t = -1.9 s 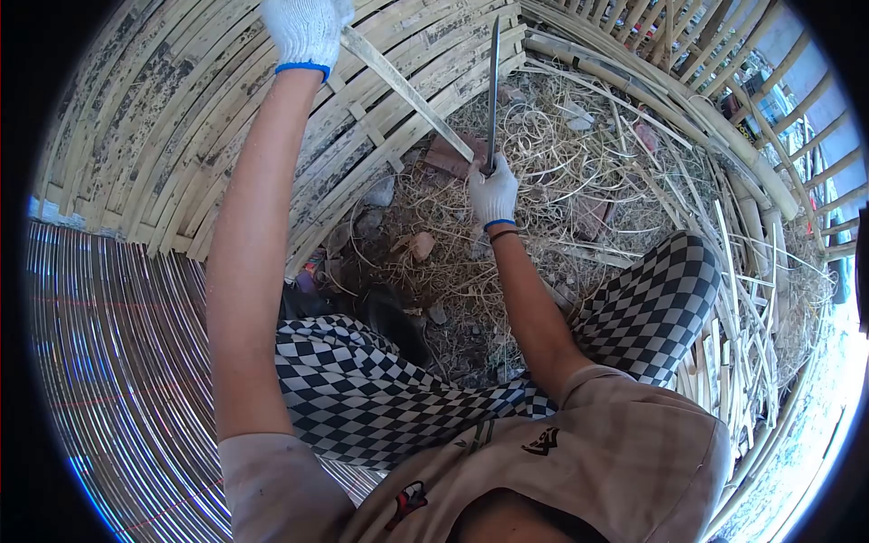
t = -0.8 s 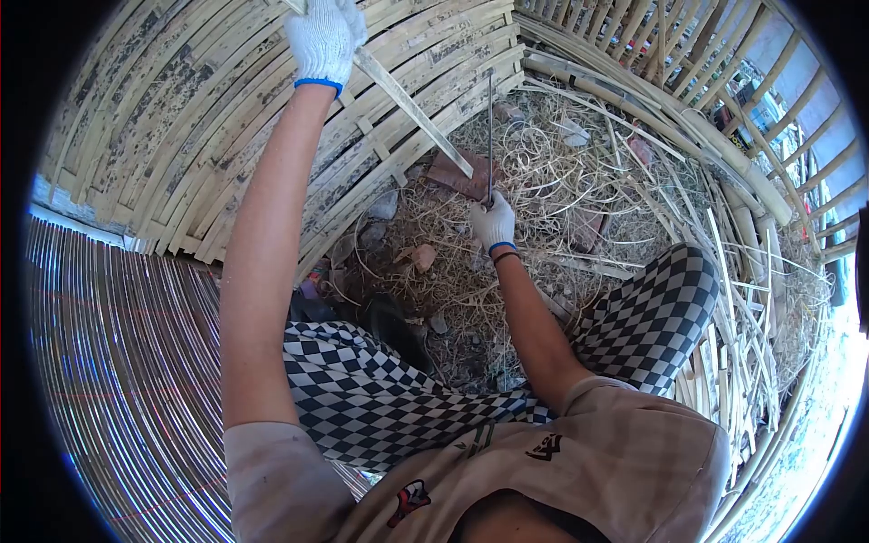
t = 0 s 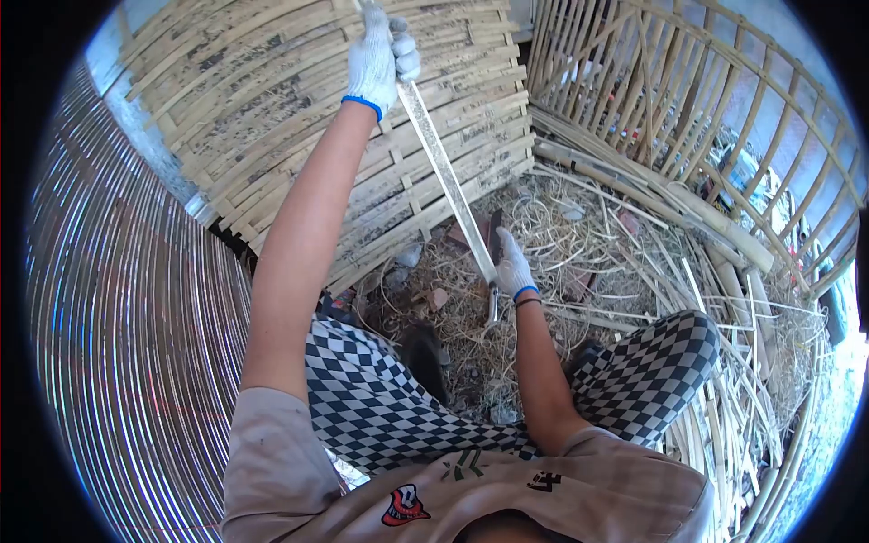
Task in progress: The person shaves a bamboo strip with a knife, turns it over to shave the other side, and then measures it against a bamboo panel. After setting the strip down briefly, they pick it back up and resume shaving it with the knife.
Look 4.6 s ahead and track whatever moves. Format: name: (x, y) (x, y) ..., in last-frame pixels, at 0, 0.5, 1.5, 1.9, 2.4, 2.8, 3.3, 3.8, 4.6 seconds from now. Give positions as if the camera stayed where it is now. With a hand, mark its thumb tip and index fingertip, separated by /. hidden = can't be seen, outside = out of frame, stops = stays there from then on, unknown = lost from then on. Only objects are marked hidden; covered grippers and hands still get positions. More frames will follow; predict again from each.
flat pale bamboo strip: (418, 115) (429, 108) (433, 129) (435, 124) (456, 133) (458, 135) (463, 134) (466, 137) (449, 127)
left hand: (375, 9)/(406, 31) (397, 60)/(435, 69) (436, 122)/(453, 132) (435, 120)/(458, 135) (470, 162)/(467, 143) (475, 164)/(463, 147) (483, 164)/(469, 145) (488, 164)/(473, 150) (463, 135)/(451, 136)
right hand: (485, 256)/(499, 231) (554, 252)/(503, 276) (491, 322)/(508, 330) (494, 327)/(508, 327) (489, 342)/(508, 342) (493, 346)/(504, 340) (498, 345)/(503, 344) (490, 342)/(500, 343) (490, 336)/(500, 330)

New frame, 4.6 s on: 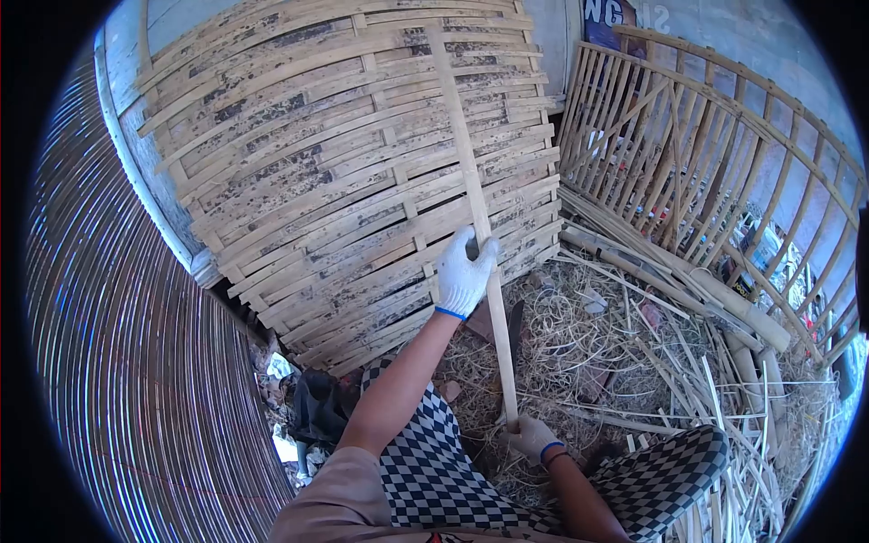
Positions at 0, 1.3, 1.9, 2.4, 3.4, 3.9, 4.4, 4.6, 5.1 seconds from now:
flat pale bamboo strip: (481, 224) (385, 225) (404, 250) (410, 267) (398, 239) (392, 234) (393, 231) (397, 234) (396, 218)
left hand: (496, 241)/(484, 240) (354, 69)/(321, 46) (390, 127)/(350, 98) (415, 187)/(376, 159) (440, 251)/(411, 219) (450, 279)/(427, 246) (469, 311)/(451, 281) (470, 311)/(454, 282) (479, 293)/(458, 254)
right hand: (501, 437)/(512, 430) (480, 421)/(491, 420) (486, 416)/(498, 415) (485, 416)/(495, 415) (485, 420)/(494, 417) (484, 420)/(493, 417) (485, 418)/(495, 415) (485, 415)/(496, 413) (488, 408)/(496, 404)

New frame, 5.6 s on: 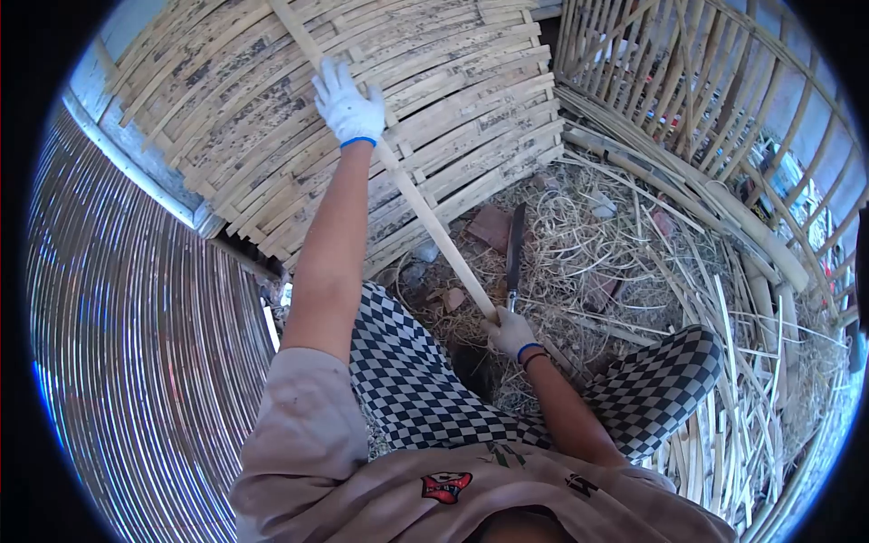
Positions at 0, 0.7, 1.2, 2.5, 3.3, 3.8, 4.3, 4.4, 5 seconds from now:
flat pale bamboo strip: (383, 149) (592, 139) (693, 91) hidden hidden hidden hidden hidden hidden
tapered bamboo strip with a twig stub: hidden hidden hidden (731, 337) hidden (814, 135) (544, 146) (499, 162) (272, 211)
left hand: (375, 82)/(343, 61) (418, 134)/(415, 132) (422, 151)/(419, 147) (399, 169)/(392, 165) (403, 168)/(398, 164) (448, 198)/(460, 203) (355, 147)/(400, 125) (316, 146)/(353, 130) (172, 210)/(203, 221)
right hand: (484, 324)/(493, 320) (569, 305)/(576, 310) (729, 203)/(746, 198) (731, 360)/(745, 347) unknown

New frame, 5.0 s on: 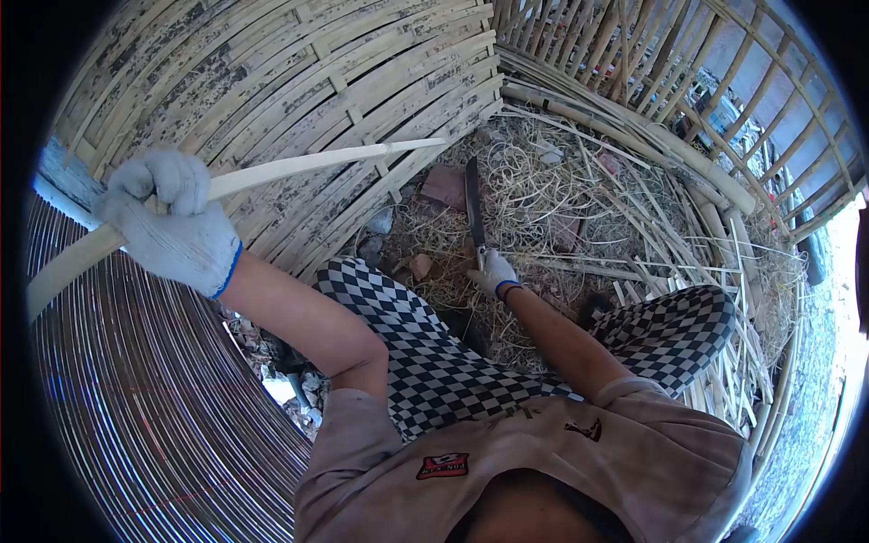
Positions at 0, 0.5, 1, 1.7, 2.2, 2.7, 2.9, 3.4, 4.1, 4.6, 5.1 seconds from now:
long dark-bladed knife: (477, 220) (478, 223) (443, 252) (474, 225) (545, 102) (472, 50) (460, 47) (417, 36) (347, 139) (360, 141) (385, 151)
tapered bamboo strip with a twig stub: (244, 179) (250, 203) (231, 221) (233, 208) (269, 153) (399, 19) outside (476, 16) (432, 123) (442, 145) (436, 142)
left hand: (105, 204)/(148, 214) (80, 240)/(127, 255) (70, 314)/(109, 317) (78, 250)/(121, 268) (149, 112)/(182, 129) outside outside outside (311, 111)/(376, 120) (360, 155)/(406, 165) (369, 126)/(389, 159)
right hand: (469, 273)/(490, 256) (478, 262)/(485, 261) (464, 283)/(476, 277) (483, 241)/(489, 256) (577, 152)/(576, 155) (491, 116)/(507, 107) (482, 88)/(498, 79) (488, 104)/(500, 84) (459, 190)/(456, 160) (464, 206)/(463, 184) (461, 207)/(460, 182)

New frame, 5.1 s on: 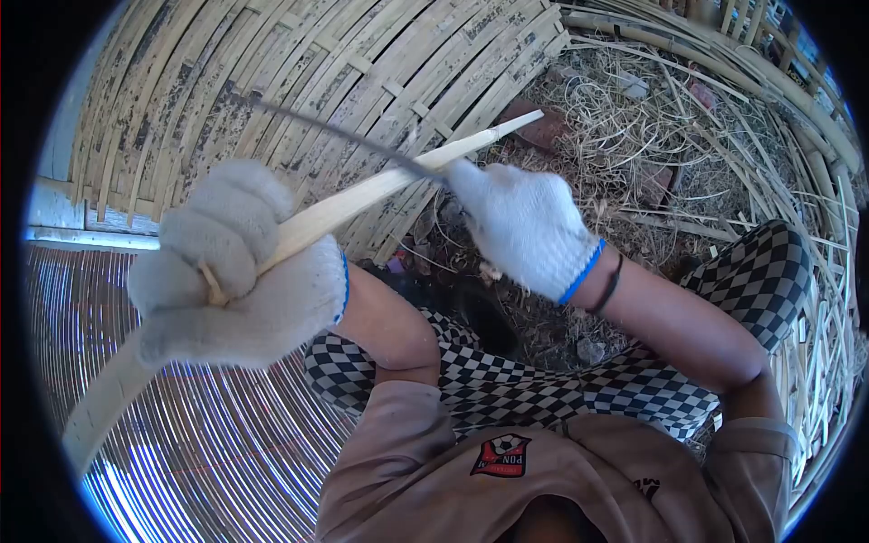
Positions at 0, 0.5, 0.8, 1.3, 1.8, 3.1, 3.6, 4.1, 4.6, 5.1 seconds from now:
long dark-bladed knife: (380, 149) (421, 116) (361, 153) (376, 136) (435, 108) (402, 57) (369, 92) (416, 96) (399, 86) (418, 98)
tapered bamboo strip with a twig stub: (306, 227) (309, 211) (318, 207) (315, 199) (238, 142) (260, 49) (276, 87) (276, 94) (278, 96) (281, 106)
left hand: (152, 360)/(228, 312) (146, 339)/(221, 293) (146, 329)/(221, 301) (147, 301)/(213, 283) unknown
right hand: (471, 218)/(466, 182) (500, 189)/(494, 167) (483, 199)/(474, 173) (479, 193)/(470, 164) (514, 184)/(508, 160) (469, 139)/(474, 119) (464, 162)/(465, 138) (484, 171)/(488, 147) (464, 161)/(465, 138) (478, 165)/(477, 139)

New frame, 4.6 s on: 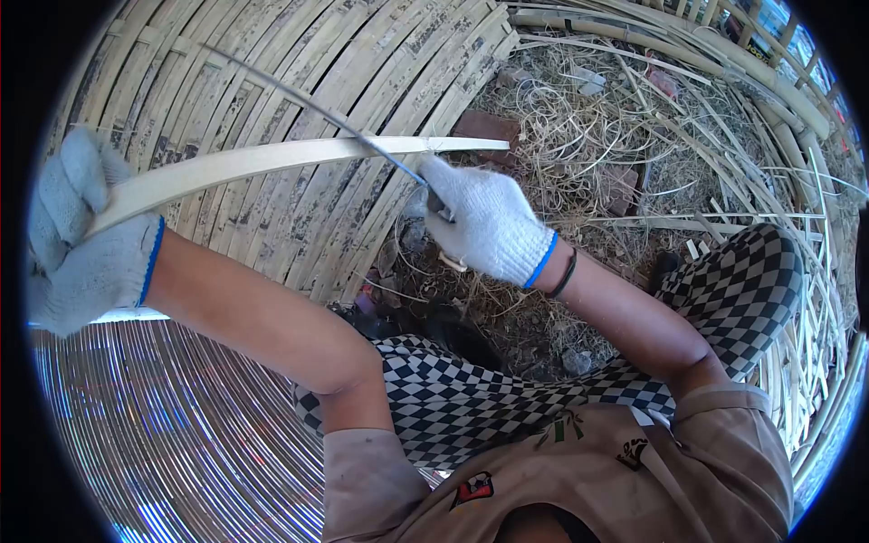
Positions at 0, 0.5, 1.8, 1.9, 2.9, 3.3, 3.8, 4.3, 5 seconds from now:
long dark-bladed knife: (350, 130) (372, 137) (435, 138) (429, 138) (485, 161) (427, 139) (504, 160) (284, 142) (142, 242)
tapered bamboo strip with a twig stub: (210, 170) (216, 182) (236, 176) (238, 175) (226, 178) (231, 174) (199, 197) (67, 283) (84, 383)
right hand: (436, 209)/(434, 183) (448, 206)/(444, 177) (491, 194)/(493, 177) (498, 198)/(501, 182) (524, 212)/(523, 195) (484, 199)/(484, 174) (515, 204)/(527, 195) (420, 248)/(438, 235) (226, 299)/(245, 246)

